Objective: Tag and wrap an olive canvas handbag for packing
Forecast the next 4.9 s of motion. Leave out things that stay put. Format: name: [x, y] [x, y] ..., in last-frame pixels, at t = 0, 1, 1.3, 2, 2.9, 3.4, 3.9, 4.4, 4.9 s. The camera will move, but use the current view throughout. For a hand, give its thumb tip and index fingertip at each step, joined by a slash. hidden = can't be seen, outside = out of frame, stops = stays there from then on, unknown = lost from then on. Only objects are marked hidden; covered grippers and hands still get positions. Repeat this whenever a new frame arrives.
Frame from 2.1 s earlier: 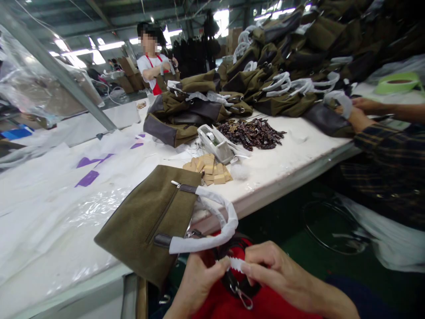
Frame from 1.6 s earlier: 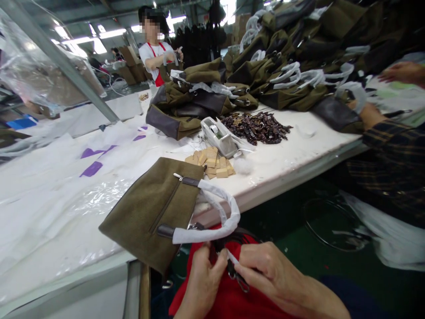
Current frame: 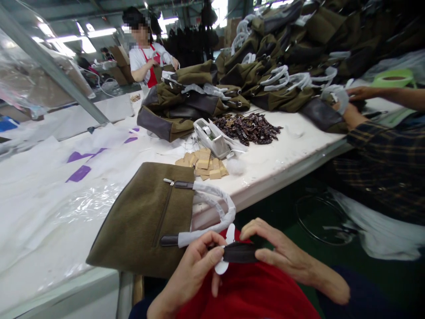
coiled dark shoulder strap with white tie: [238, 253] [233, 251] [237, 246] [231, 248] [239, 257] [230, 274] [229, 283] [226, 284] [209, 301]
left hand: [224, 247]/[226, 253] [227, 254]/[230, 256] [226, 257]/[233, 240] [227, 252]/[231, 259] [208, 265]/[210, 258] [217, 267]/[216, 251] [209, 254]/[217, 255] [206, 253]/[210, 259] [205, 264]/[209, 272]
right hand: [256, 249]/[245, 243] [238, 248]/[247, 258] [248, 236]/[251, 254] [240, 239]/[236, 248] [245, 242]/[237, 239] [235, 257]/[225, 251] [227, 264]/[221, 259] [231, 266]/[234, 281] [219, 276]/[216, 291]

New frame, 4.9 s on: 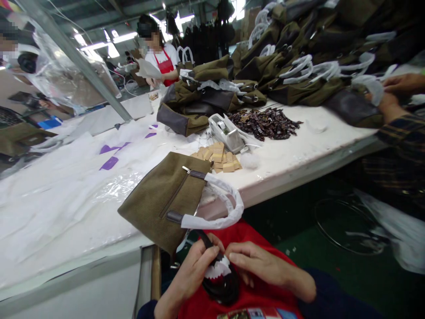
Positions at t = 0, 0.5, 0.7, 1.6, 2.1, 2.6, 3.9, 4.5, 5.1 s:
coiled dark shoulder strap with white tie: [221, 276] [227, 281] [228, 283] [232, 284] [230, 279] [221, 278] [195, 254] [191, 251] [189, 254]
left hand: [218, 245]/[221, 253] [229, 252]/[227, 261] [231, 258]/[227, 268] [232, 258]/[226, 276] [231, 248]/[226, 261] [209, 250]/[215, 255] [206, 269]/[199, 256] [194, 270]/[191, 255] [194, 272]/[194, 260]
right hand: [230, 257]/[227, 270] [214, 250]/[212, 246] [212, 249]/[214, 248] [212, 240]/[221, 243] [215, 228]/[222, 236] [209, 231]/[215, 241] [200, 230]/[206, 241] [202, 232]/[209, 240] [200, 233]/[203, 232]

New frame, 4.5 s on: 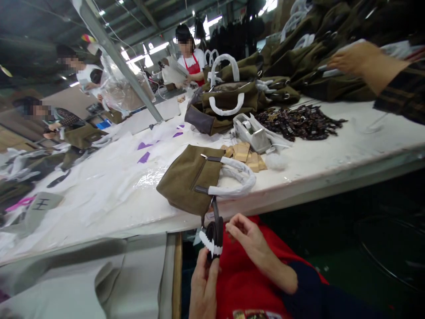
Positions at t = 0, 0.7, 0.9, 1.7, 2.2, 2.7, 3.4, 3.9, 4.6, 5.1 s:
coiled dark shoulder strap with white tie: [212, 241] [212, 243] [211, 243] [214, 252] [211, 250] [210, 248] [211, 254] [210, 252] [205, 248] [210, 249]
left hand: [215, 258]/[213, 246] [216, 260]/[215, 251] [217, 261]/[217, 251] [212, 265]/[214, 260] [214, 269]/[215, 263] [211, 266]/[213, 262] [214, 260]/[214, 250] [214, 258]/[214, 252] [215, 270]/[214, 259] [212, 264]/[218, 264]
right hand: [225, 225]/[231, 233] [223, 225]/[225, 226] [217, 228]/[223, 231] [216, 224]/[223, 232] [209, 244]/[214, 246] [208, 241]/[212, 240] [223, 253]/[212, 246] [223, 247]/[210, 241] [208, 252]/[215, 245] [205, 229]/[211, 235]

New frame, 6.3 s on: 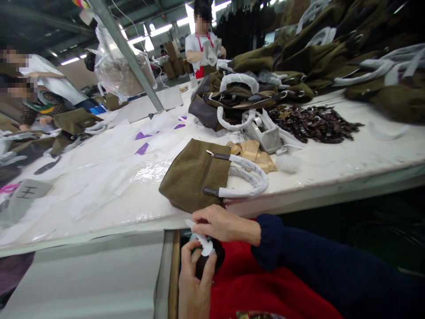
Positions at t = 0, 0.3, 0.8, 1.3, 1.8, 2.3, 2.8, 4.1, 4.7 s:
olive canvas handbag with wrapped handles: [196, 175] [196, 175] [196, 175] [196, 175] [196, 175] [196, 175] [196, 175] [191, 164] [192, 168]
coiled dark shoulder strap with white tie: [209, 257] [202, 253] [207, 266] [202, 254] [205, 255] [210, 252] [233, 245] [246, 216] [255, 195]
left hand: [211, 253]/[203, 246] [204, 251]/[198, 238] [202, 245]/[202, 243] [194, 241]/[191, 223] [197, 240]/[194, 223] [217, 255]/[213, 234] [225, 240]/[226, 222] [140, 133]/[146, 142] [145, 136]/[153, 148]
right hand: [195, 232]/[205, 233] [190, 227]/[200, 228] [181, 225]/[193, 225] [179, 209]/[188, 212] [180, 211]/[189, 212] [231, 235]/[233, 240] [242, 265]/[231, 249] [260, 212]/[248, 214] [256, 180]/[250, 183]

